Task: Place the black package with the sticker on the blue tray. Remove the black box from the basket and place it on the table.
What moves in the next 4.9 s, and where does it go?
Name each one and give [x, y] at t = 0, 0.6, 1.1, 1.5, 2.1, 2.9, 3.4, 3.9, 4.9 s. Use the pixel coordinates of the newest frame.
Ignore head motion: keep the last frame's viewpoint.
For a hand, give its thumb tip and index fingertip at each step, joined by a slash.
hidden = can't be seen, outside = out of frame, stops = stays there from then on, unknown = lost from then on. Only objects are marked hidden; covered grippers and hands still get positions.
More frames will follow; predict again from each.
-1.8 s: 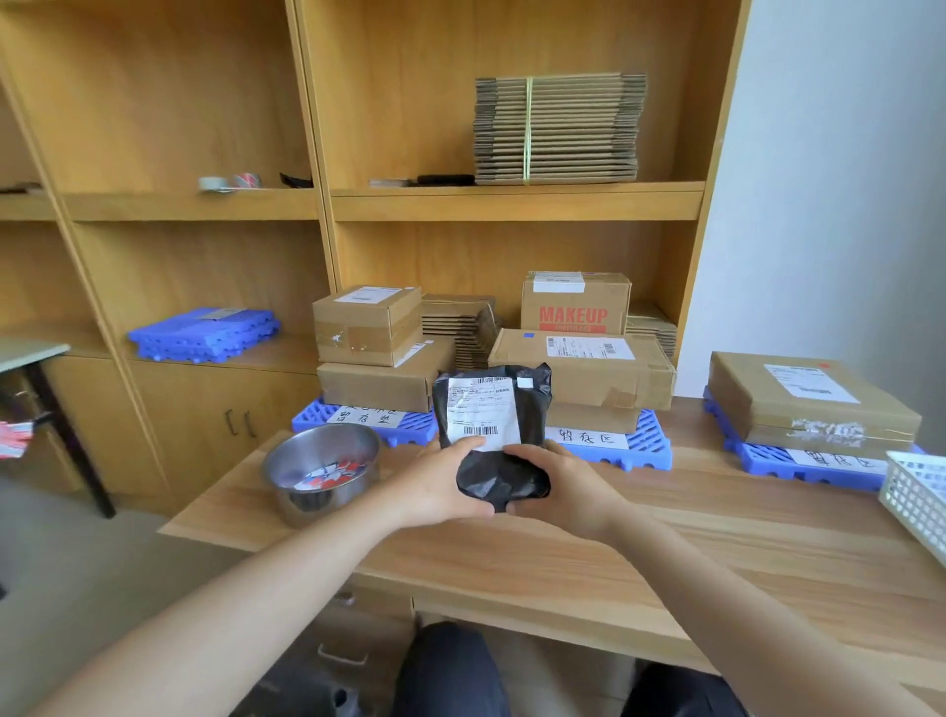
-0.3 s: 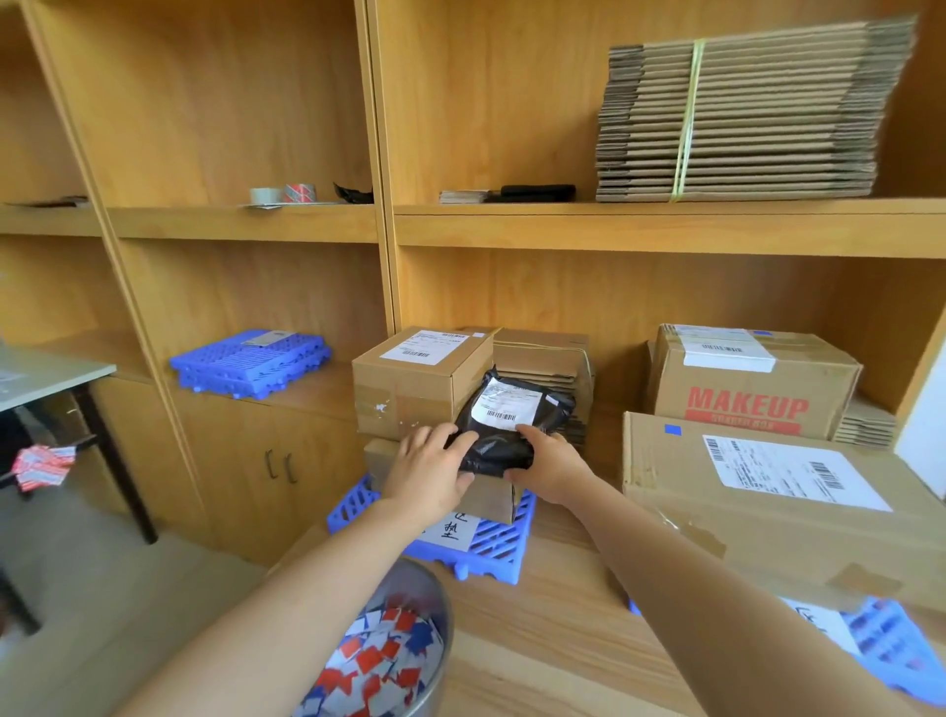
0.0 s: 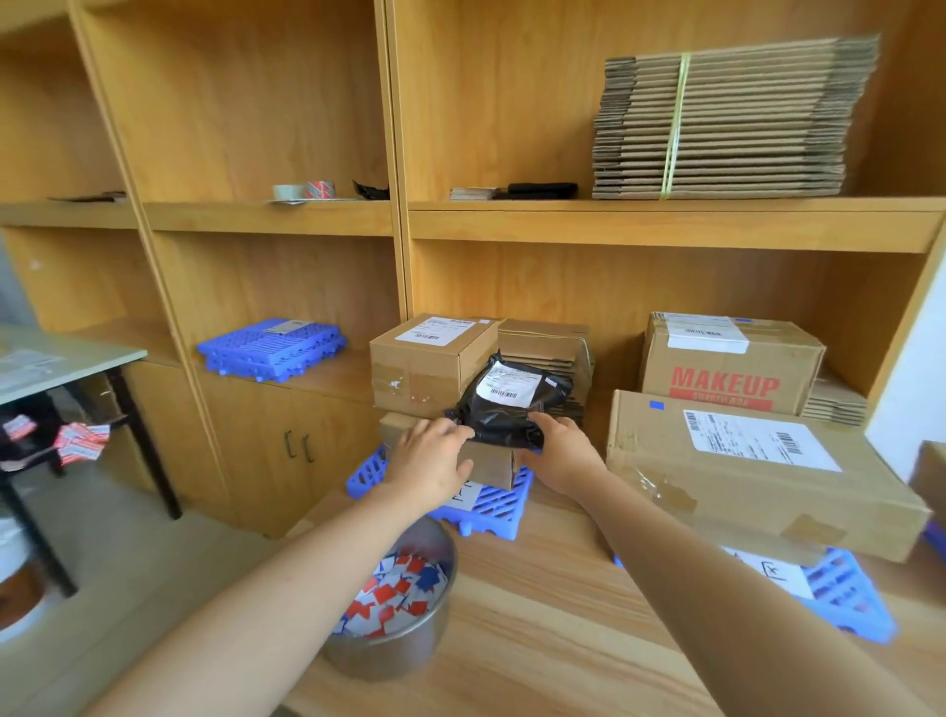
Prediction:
left hand: [470, 455]/[471, 423] [315, 607]/[339, 582] outside outside outside outside outside/[444, 657] outside/[631, 658] [616, 664]/[625, 650]
right hand: [521, 453]/[532, 410] [440, 558]/[414, 545] outside outside outside outside outside/[533, 664] outside outside/[741, 654]

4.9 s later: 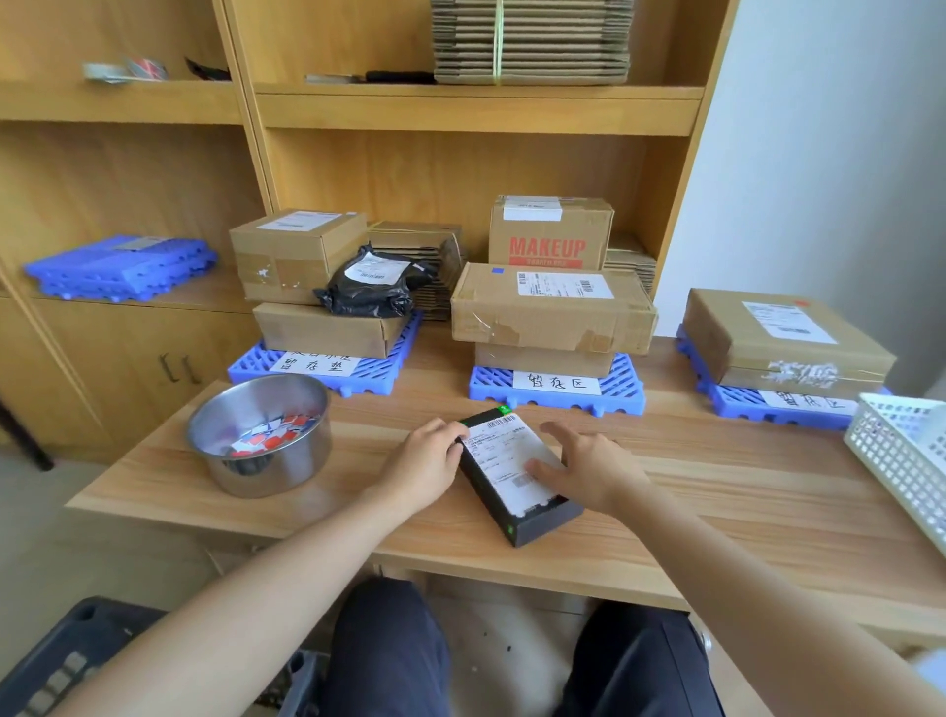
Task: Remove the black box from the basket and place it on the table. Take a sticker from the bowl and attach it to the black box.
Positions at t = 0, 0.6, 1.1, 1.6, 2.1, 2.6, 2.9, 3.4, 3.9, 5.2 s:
black box with green logo and shipping label: [513, 472] [540, 475] [539, 467] [528, 452] stops
small red sticker: hidden hidden hidden hidden hidden hidden hidden hidden [268, 415] [554, 423]
left hand: [456, 445]/[464, 437] [502, 445]/[505, 429] [496, 408]/[503, 398] [498, 408]/[504, 398] [438, 381]/[444, 375] [250, 386]/[267, 376] [208, 413]/[225, 395] [204, 411]/[222, 392] [207, 404]/[220, 386] [541, 422]/[554, 427]
right hand: [531, 457]/[540, 423] [560, 461]/[561, 456] [561, 431]/[561, 413] [557, 416]/[557, 407] [500, 387]/[498, 391] [310, 393]/[314, 402] [278, 423]/[267, 435] [273, 433]/[267, 437] [273, 411]/[263, 416] [557, 423]/[556, 433]

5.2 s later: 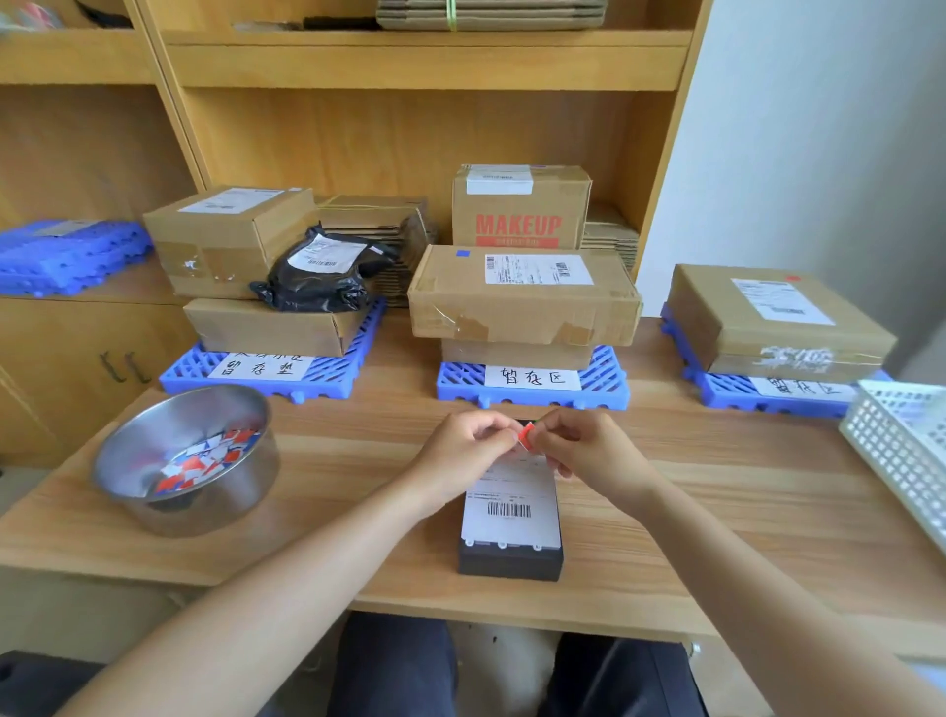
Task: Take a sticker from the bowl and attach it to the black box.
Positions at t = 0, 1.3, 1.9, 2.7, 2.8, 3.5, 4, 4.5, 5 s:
small red sticker: [528, 436] [513, 430] [504, 435] [508, 429] [507, 429] [507, 428] [501, 430] [509, 420] [508, 418]
left hand: [513, 435]/[528, 440] [502, 432]/[512, 432] [498, 439]/[502, 443] [499, 435]/[503, 436] [501, 436]/[503, 433] [502, 438]/[503, 441] [494, 434]/[501, 437] [498, 421]/[506, 427] [501, 418]/[508, 422]
right hand: [530, 436]/[530, 446] [512, 426]/[519, 443] [504, 433]/[510, 447] [508, 426]/[515, 442] [507, 426]/[514, 443] [509, 425]/[515, 440] [503, 425]/[509, 440] [511, 418]/[519, 434] [509, 421]/[505, 418]

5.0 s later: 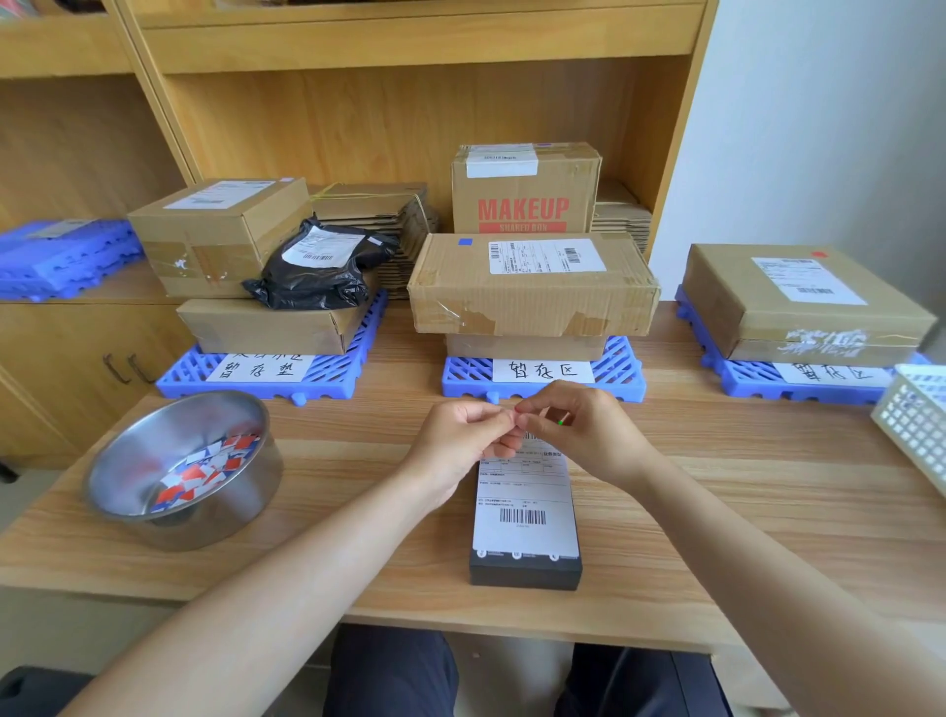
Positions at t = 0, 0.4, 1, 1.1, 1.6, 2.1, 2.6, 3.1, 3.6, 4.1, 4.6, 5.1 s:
black box with green logo and shipping label: [523, 504] [523, 504] [523, 504] [523, 504] [523, 504] [523, 504] [523, 504] [523, 504] [532, 513] stops
small red sticker: [519, 418] [524, 415] [515, 419] [514, 419] [501, 417] [503, 418] [505, 414] [534, 405] [526, 427] [526, 432] [526, 433] hidden
small white sticker backing paper: hidden [515, 416] [442, 463] [442, 464] hidden hidden hidden hidden hidden hidden hidden hidden
left hand: [510, 418]/[518, 422] [506, 417]/[513, 424] [422, 451]/[421, 471] [418, 448]/[421, 465] [489, 400]/[497, 418] [497, 415]/[496, 425] [495, 405]/[498, 417] [483, 418]/[486, 411] [491, 438]/[485, 424] [493, 441]/[486, 425] [490, 437]/[486, 423] [501, 429]/[491, 420]
right hand: [519, 422]/[516, 419] [533, 410]/[536, 423] [524, 418]/[526, 427] [522, 419]/[523, 428] [518, 417]/[512, 415] [519, 417]/[514, 412] [513, 408]/[524, 428] [534, 413]/[546, 414] [523, 428]/[548, 421] [528, 435]/[555, 431] [531, 423]/[568, 427] [518, 422]/[539, 443]

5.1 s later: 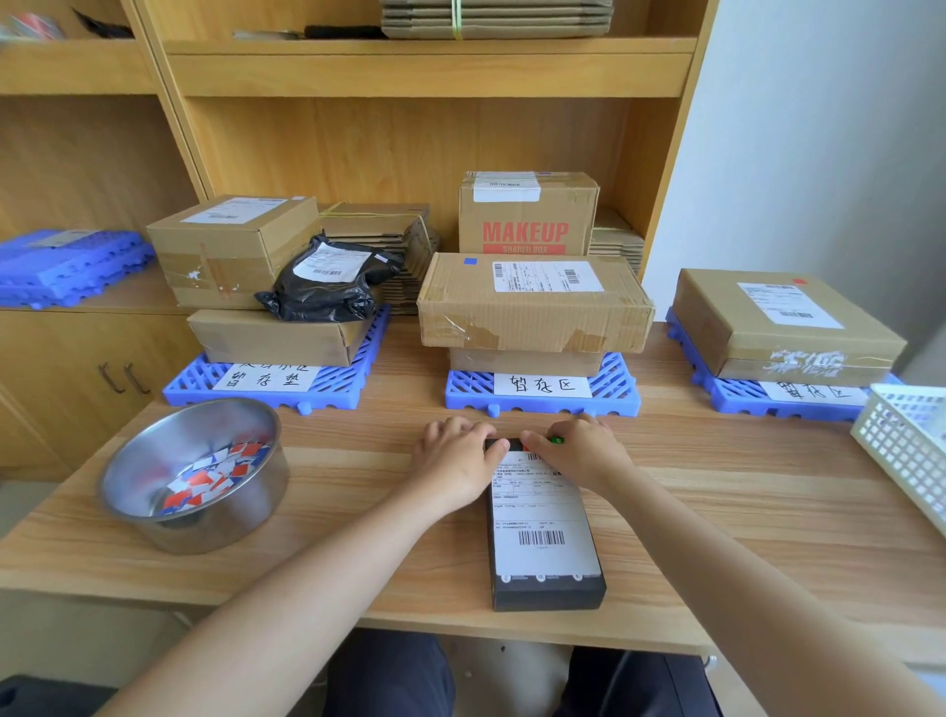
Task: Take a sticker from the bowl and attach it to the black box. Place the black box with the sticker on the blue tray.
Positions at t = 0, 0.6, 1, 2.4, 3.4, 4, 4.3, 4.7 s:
black box with green logo and shipping label: [542, 522] [541, 523] [541, 523] [541, 529] [776, 363] [751, 289] stops
small red sticker: hidden hidden hidden [535, 447] [758, 309] [733, 259] stops
left hand: [505, 439]/[493, 431] [501, 441]/[485, 430] [501, 441]/[485, 430] [543, 622]/[514, 497] [778, 428]/[749, 353] [751, 328]/[735, 284] [747, 321]/[733, 274] [746, 340]/[738, 306]
right hand: [521, 433]/[540, 454] [525, 439]/[541, 446] [524, 443]/[520, 438] [573, 619]/[565, 491] [793, 432]/[797, 358] [767, 328]/[772, 288] [764, 319]/[773, 280] [768, 322]/[778, 294]

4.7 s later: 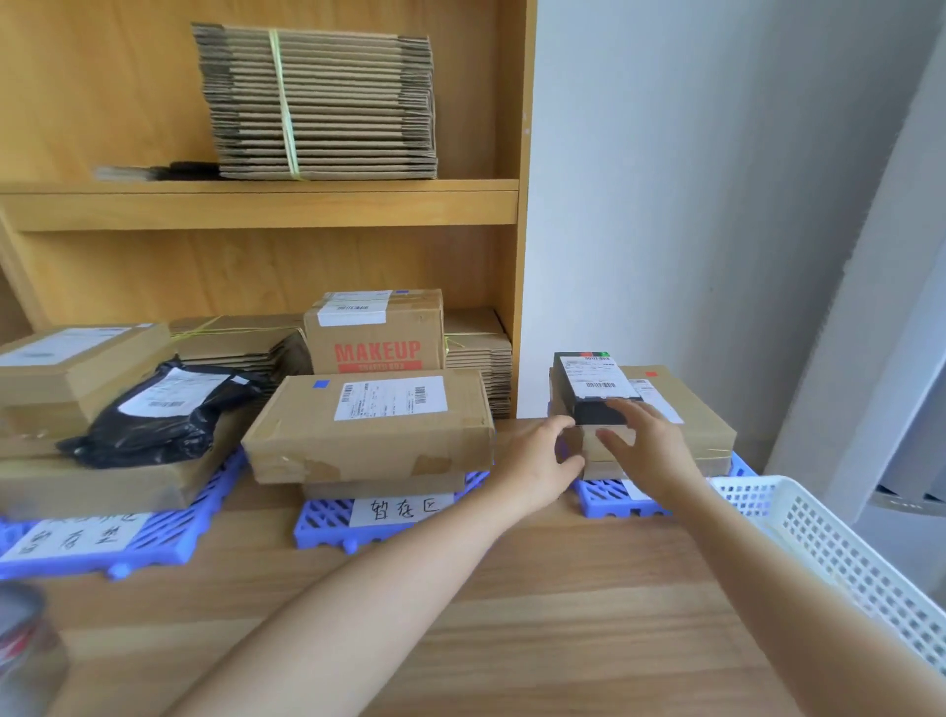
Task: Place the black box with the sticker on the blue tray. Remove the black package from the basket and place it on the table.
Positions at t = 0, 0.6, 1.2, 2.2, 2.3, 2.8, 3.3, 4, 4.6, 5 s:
left hand: [578, 453]/[571, 417] [279, 608]/[290, 583] [207, 662]/[225, 651] [644, 558]/[653, 555] [695, 562]/[705, 559] [737, 567]/[745, 562] [425, 583]/[447, 580] outside unknown
right hand: [600, 431]/[609, 401] [357, 595]/[358, 568] [268, 660]/[265, 663] [775, 572]/[770, 595] [831, 578]/[813, 587] [831, 569]/[805, 567] [512, 565]/[491, 553] outside unknown

